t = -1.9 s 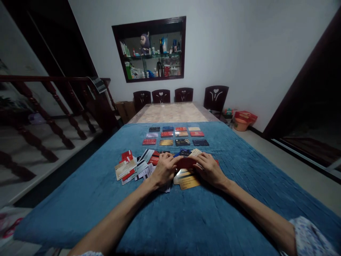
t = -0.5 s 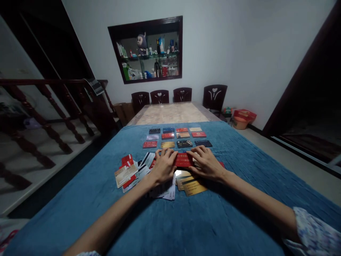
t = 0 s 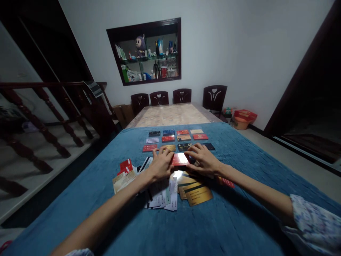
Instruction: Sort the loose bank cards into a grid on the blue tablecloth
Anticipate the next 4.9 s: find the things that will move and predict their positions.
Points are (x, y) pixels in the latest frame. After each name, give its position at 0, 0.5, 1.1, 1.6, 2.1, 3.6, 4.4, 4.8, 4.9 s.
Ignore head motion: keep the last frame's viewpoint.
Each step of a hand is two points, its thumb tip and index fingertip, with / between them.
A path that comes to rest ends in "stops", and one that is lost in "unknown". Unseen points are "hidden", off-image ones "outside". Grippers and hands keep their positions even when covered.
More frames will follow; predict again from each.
red bank card: (180, 159) (174, 150) (170, 140) stops
left hand: (172, 166)/(176, 157) (165, 156)/(169, 149) (163, 145)/(166, 140) (164, 143)/(165, 138) (163, 143)/(164, 141) (158, 143)/(161, 139) (139, 158)/(143, 156) (124, 174)/(126, 177) (121, 178)/(123, 181)
right hand: (186, 165)/(183, 155) (181, 156)/(179, 149) (177, 145)/(176, 140) (175, 142)/(174, 138) (175, 141)/(174, 139) (173, 138)/(171, 135) (152, 153)/(151, 154) (138, 171)/(136, 169) (135, 175)/(133, 172)

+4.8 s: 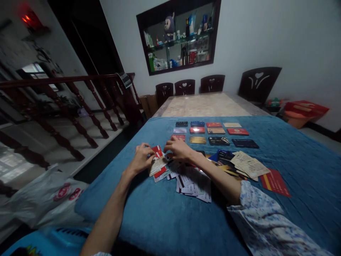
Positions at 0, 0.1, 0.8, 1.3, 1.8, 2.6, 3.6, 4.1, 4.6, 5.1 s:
black card with cream back: (158, 165) (158, 165) (158, 165) (160, 166) (158, 161) (157, 158) (159, 157) (160, 156) (161, 156) (166, 154)
left hand: (155, 156)/(156, 159) (153, 160)/(154, 162) (157, 173)/(155, 166) (156, 173)/(158, 167) (151, 163)/(153, 165) (150, 161)/(156, 157) (153, 164)/(157, 154) (155, 162)/(157, 153) (157, 162)/(159, 154) (160, 161)/(162, 153)
right hand: (168, 156)/(165, 154) (165, 159)/(162, 156) (165, 166)/(162, 164) (168, 168)/(164, 165) (166, 159)/(163, 161) (168, 157)/(160, 151) (167, 162)/(162, 150) (168, 161)/(164, 149) (170, 161)/(166, 150) (174, 160)/(170, 149)

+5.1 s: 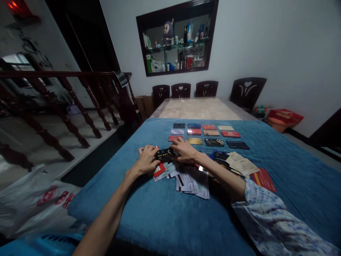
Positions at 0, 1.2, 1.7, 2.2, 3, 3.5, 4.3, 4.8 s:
black card with cream back: (165, 154) (200, 146) (213, 140) (217, 137) (217, 140) stops
left hand: (159, 161)/(161, 153) (191, 152)/(192, 144) (203, 146)/(203, 141) (208, 143)/(208, 138) (208, 144)/(208, 142) (209, 145)/(209, 142) (207, 143)/(208, 139) (203, 139)/(206, 141)
right hand: (173, 160)/(169, 150) (207, 152)/(200, 142) (218, 146)/(212, 137) (223, 143)/(218, 138) (222, 146)/(216, 140) (221, 146)/(215, 141) (222, 144)/(216, 136) (222, 137)/(218, 139)

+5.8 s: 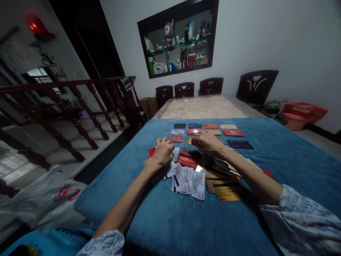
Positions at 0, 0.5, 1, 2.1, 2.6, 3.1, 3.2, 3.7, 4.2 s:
black card with cream back: (147, 163) (154, 167) (155, 166) (158, 165) (158, 164) (158, 162) (158, 161) (158, 156) (158, 155)
left hand: (171, 150)/(174, 153) (154, 158)/(155, 163) (153, 161)/(152, 165) (159, 170)/(157, 166) (157, 170)/(157, 167) (151, 165)/(155, 164) (151, 164)/(156, 162) (151, 160)/(156, 156) (151, 161)/(155, 153)
right hand: (194, 143)/(193, 146) (175, 149)/(173, 152) (164, 160)/(164, 161) (167, 164)/(159, 162) (165, 165)/(160, 164) (161, 156)/(160, 157) (162, 156)/(160, 156) (166, 157)/(160, 152) (167, 157)/(161, 149)

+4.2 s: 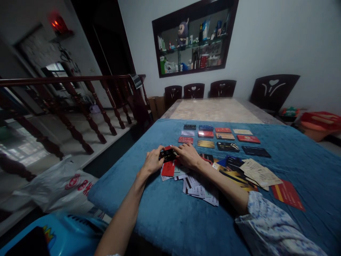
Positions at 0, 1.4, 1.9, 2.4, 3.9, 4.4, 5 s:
black card with cream back: (168, 154) (171, 154) (172, 154) (175, 154) (202, 151) (213, 148) (224, 143)
left hand: (161, 159)/(165, 151) (165, 160)/(168, 151) (166, 161)/(169, 151) (168, 160)/(171, 153) (195, 158)/(197, 152) (206, 153)/(208, 146) (217, 148)/(217, 143)
right hand: (177, 156)/(171, 148) (178, 159)/(174, 148) (181, 159)/(177, 150) (184, 159)/(179, 150) (213, 158)/(207, 150) (225, 154)/(218, 146) (236, 149)/(229, 142)

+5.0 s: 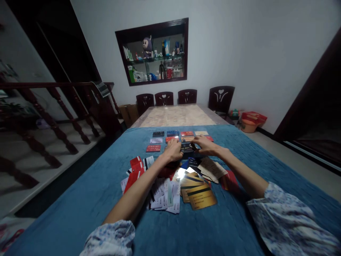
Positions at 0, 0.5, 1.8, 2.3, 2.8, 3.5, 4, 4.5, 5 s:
left hand: (181, 153)/(181, 149) (184, 152)/(185, 147) (183, 155)/(185, 150) (184, 154)/(185, 149) (179, 151)/(181, 147) (155, 157)/(158, 160) (134, 167)/(137, 169) (136, 181)/(130, 183) (138, 188)/(136, 180)
right hand: (196, 152)/(191, 146) (199, 150)/(194, 145) (196, 152)/(195, 149) (196, 153)/(194, 148) (196, 153)/(191, 144) (186, 146)/(185, 148) (164, 152)/(164, 155) (145, 177)/(140, 176) (146, 180)/(140, 177)

